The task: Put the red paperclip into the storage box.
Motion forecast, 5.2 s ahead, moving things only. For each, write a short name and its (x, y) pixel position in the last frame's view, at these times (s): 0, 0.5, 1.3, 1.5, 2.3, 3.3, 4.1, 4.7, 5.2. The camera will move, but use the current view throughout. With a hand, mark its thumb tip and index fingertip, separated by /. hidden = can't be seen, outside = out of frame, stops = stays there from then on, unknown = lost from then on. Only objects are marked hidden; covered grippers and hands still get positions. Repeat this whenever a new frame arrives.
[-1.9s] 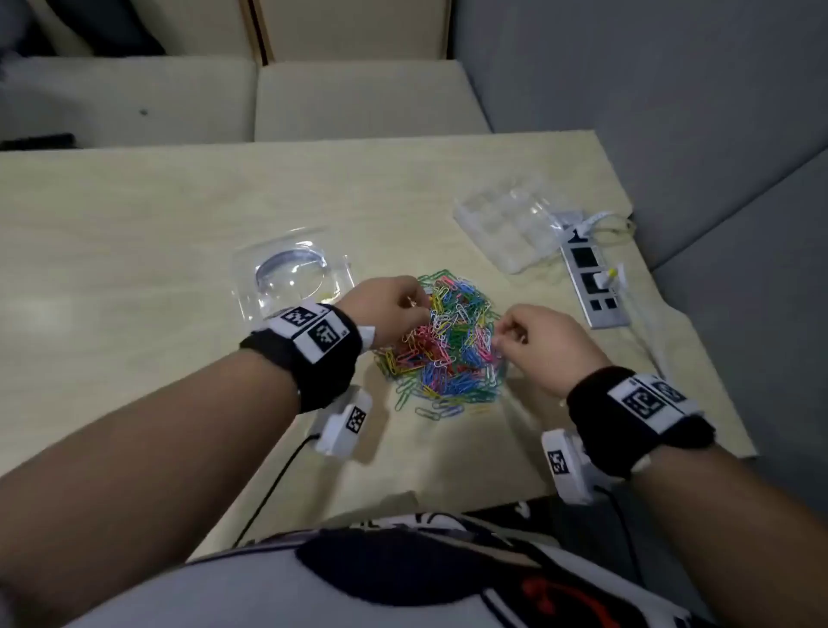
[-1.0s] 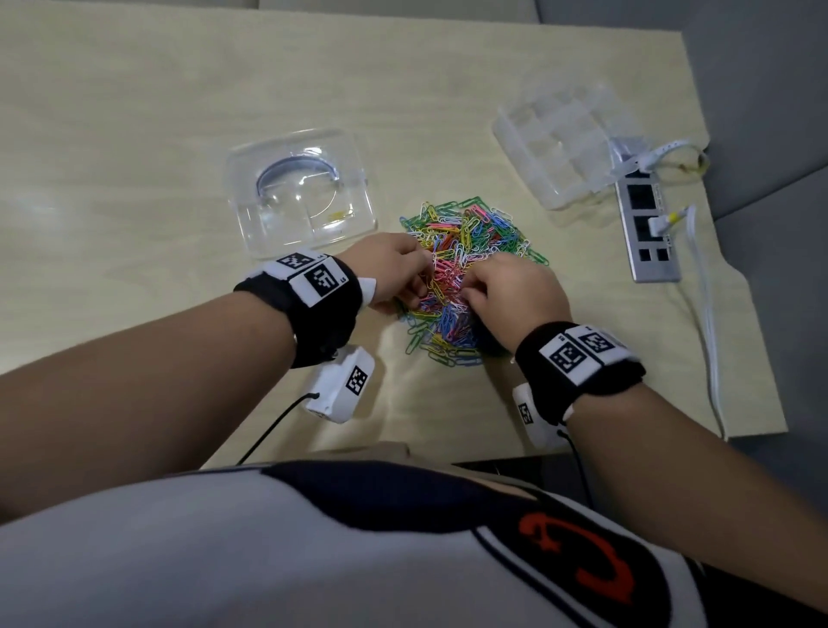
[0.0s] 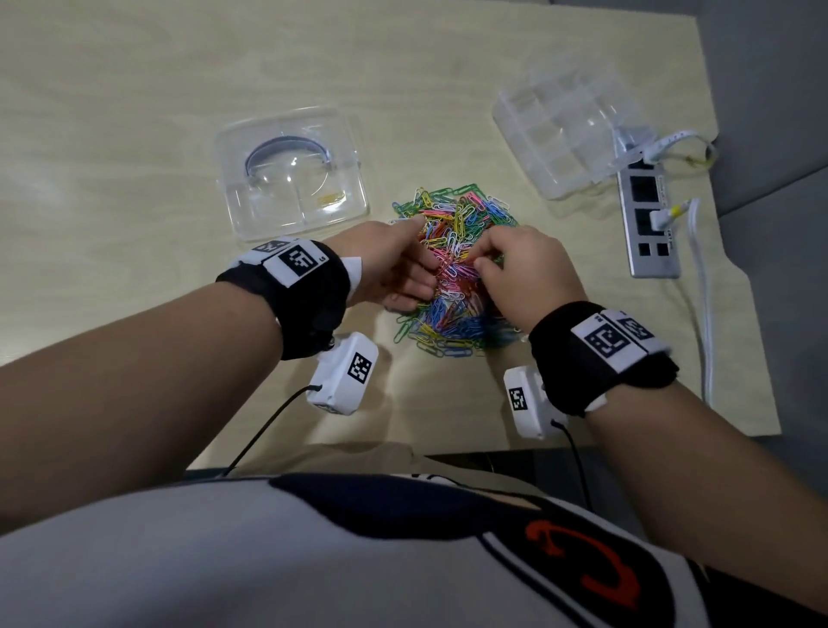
large bunch of red paperclips: hidden hidden (413, 278) (401, 277) (386, 279) (373, 274) (362, 273) (343, 279) (353, 274)
left hand: (423, 213)/(437, 266) (423, 250)/(424, 266) (431, 237)/(444, 268) (419, 250)/(429, 263) (404, 218)/(420, 267) (396, 230)/(407, 265) (375, 221)/(392, 264) (367, 259)/(383, 263) (368, 228)/(384, 262)
right hand: (483, 257)/(470, 256) (460, 281)/(476, 285) (464, 252)/(453, 243) (474, 263)/(462, 258) (445, 252)/(443, 255) (424, 280)/(428, 264) (418, 246)/(416, 245) (430, 254)/(426, 238) (412, 242)/(410, 241)

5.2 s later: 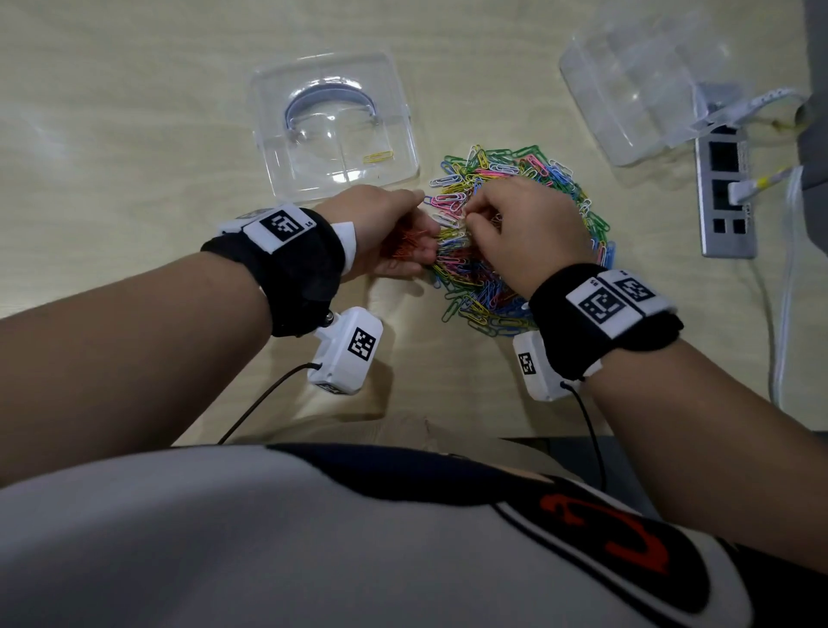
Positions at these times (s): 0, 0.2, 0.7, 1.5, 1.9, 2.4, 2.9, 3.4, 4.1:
large bunch of red paperclips: (404, 243) (411, 244) (419, 251) (419, 254) (421, 253) (425, 249) (415, 252) (409, 250) (424, 239)
blue paperclip: hidden hidden hidden (489, 217) (493, 202) (465, 203) hidden hidden hidden
left hand: (422, 192)/(439, 230) (429, 190)/(444, 231) (448, 217)/(448, 234) (442, 194)/(453, 234) (451, 216)/(454, 232) (456, 217)/(455, 233) (450, 230)/(454, 228) (437, 230)/(451, 232) (440, 179)/(457, 217)
right hand: (471, 209)/(467, 208) (481, 207)/(479, 206) (479, 214)/(466, 210) (473, 217)/(470, 223) (488, 200)/(482, 208) (460, 209)/(448, 219) (550, 212)/(545, 192) (512, 197)/(510, 195) (453, 217)/(443, 207)

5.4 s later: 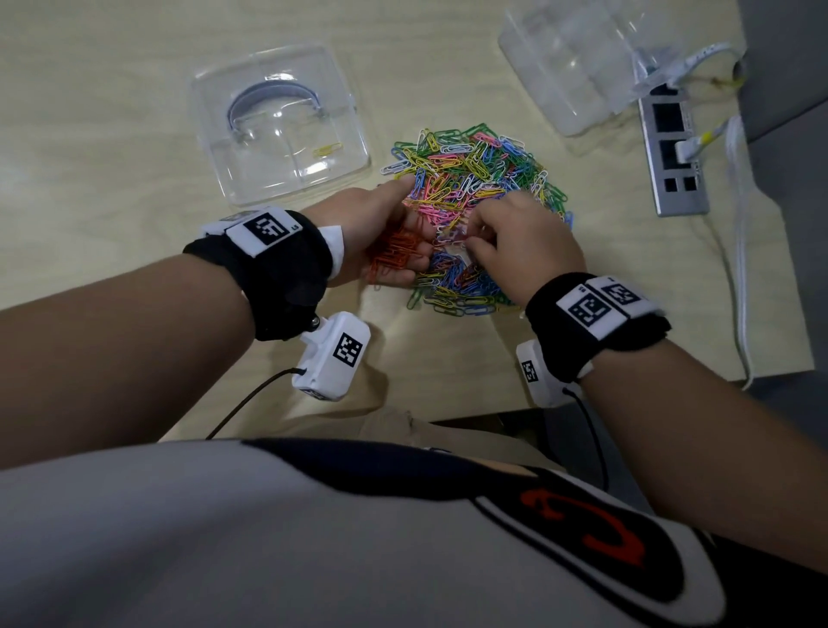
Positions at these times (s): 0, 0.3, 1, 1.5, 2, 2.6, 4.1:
left hand: (413, 174)/(433, 235) (406, 170)/(426, 230) (399, 166)/(419, 224) (400, 167)/(420, 227) (401, 166)/(422, 226) (403, 173)/(420, 219) (432, 211)/(439, 244)
right hand: (468, 239)/(469, 233) (473, 225)/(472, 209) (495, 193)/(490, 209) (472, 225)/(472, 226) (477, 225)/(479, 226) (419, 219)/(393, 213) (481, 220)/(468, 216)

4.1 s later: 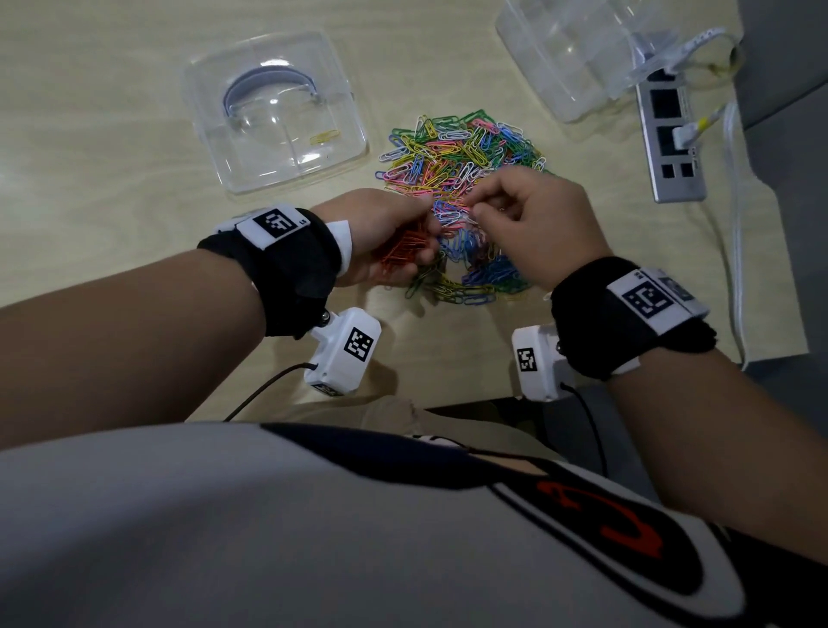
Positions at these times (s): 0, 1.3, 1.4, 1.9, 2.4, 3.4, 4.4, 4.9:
clear compartment storage box: (582, 47) (553, 51) (538, 55) (491, 95) (485, 110) (486, 95) (492, 97) (488, 90)
large bunch of red paperclips: (401, 251) (382, 200) (380, 188) (379, 98) (411, 103) (418, 119) (422, 98) (422, 98)
left hand: (431, 198)/(438, 230) (377, 111)/(422, 183) (376, 99)/(418, 173) outside/(406, 79) outside/(416, 75) (409, 132)/(393, 112) (403, 117)/(401, 115) (368, 202)/(379, 194)
right hand: (480, 205)/(467, 201) (548, 121)/(540, 85) (544, 130)/(522, 108) (523, 170)/(497, 161) (519, 182)/(495, 176) (404, 147)/(420, 128) (464, 151)/(456, 150) (407, 219)/(418, 170)

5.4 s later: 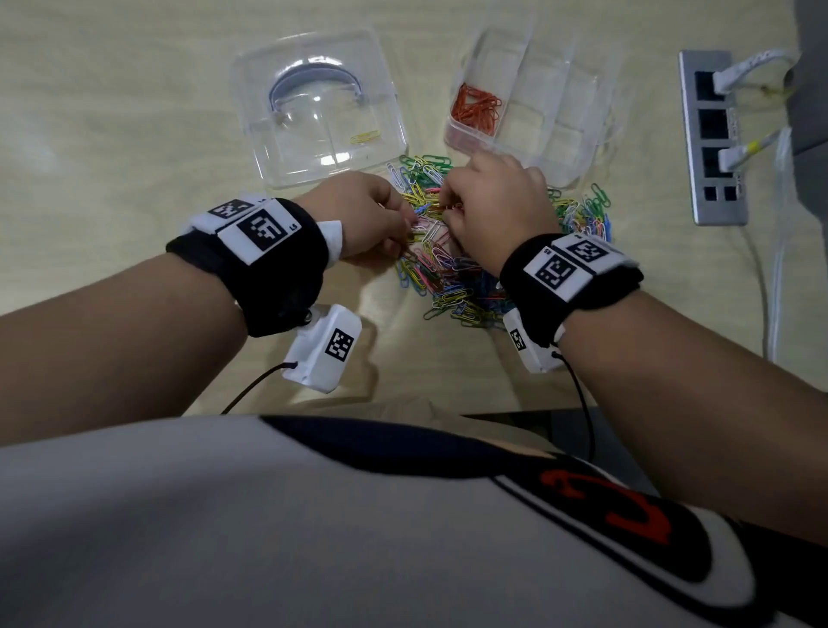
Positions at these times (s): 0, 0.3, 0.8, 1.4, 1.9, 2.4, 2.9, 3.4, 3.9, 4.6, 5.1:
small bunch of red paperclips: hidden hidden hidden hidden hidden (364, 230) (379, 234) (394, 235) (368, 231) (348, 245) (346, 248)
left hand: (402, 229)/(415, 225) (410, 197)/(416, 216) (378, 216)/(397, 216) (376, 227)/(384, 232) (375, 211)/(384, 222) (380, 188)/(396, 214) (407, 185)/(417, 214) (412, 218)/(431, 210) (380, 212)/(403, 211) (370, 218)/(384, 240) (367, 216)/(383, 242)
right hand: (445, 202)/(442, 195) (463, 189)/(457, 193) (421, 203)/(401, 190) (426, 176)/(427, 181) (413, 198)/(421, 194) (409, 212)/(416, 209) (404, 210)/(400, 203) (411, 230)/(418, 220) (452, 206)/(449, 199) (411, 259)/(411, 232) (426, 236)/(420, 233)

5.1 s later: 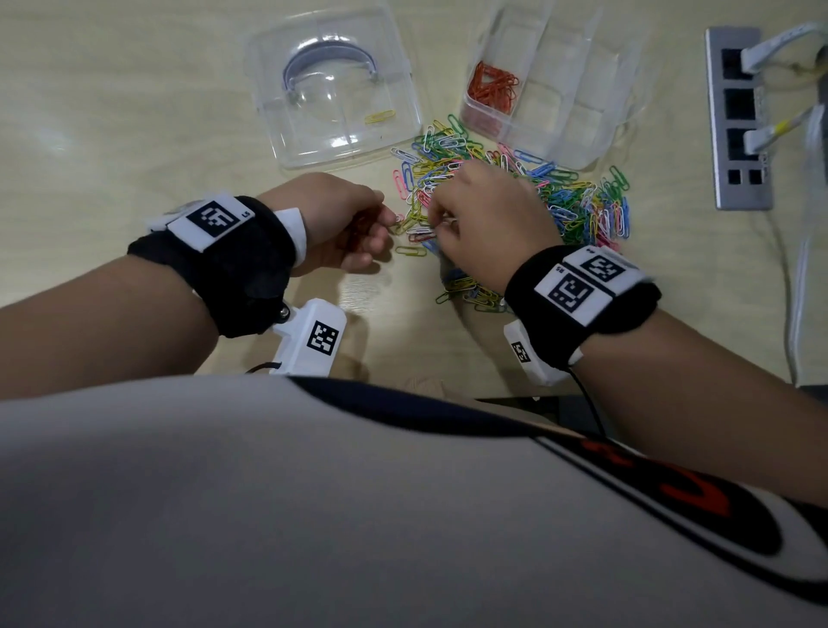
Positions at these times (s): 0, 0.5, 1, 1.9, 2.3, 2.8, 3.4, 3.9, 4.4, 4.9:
small bunch of red paperclips: (360, 229) (376, 230) (400, 235) (407, 242) (410, 240) (415, 234) (419, 239) (414, 245) (425, 244) (421, 242)
left hand: (381, 197)/(396, 223) (397, 189)/(414, 227) (427, 212)/(444, 223) (431, 223)/(449, 237) (436, 217)/(452, 235) (445, 205)/(456, 232) (442, 222)/(461, 229) (437, 230)/(457, 237) (439, 196)/(454, 239) (439, 184)/(450, 233)
right hand: (440, 218)/(433, 215) (450, 194)/(445, 199) (494, 221)/(501, 213) (494, 230)/(494, 228) (500, 241)/(508, 238) (507, 218)/(498, 208) (540, 226)/(533, 228) (480, 258)/(491, 236) (477, 252)/(479, 243) (479, 237)/(483, 233)

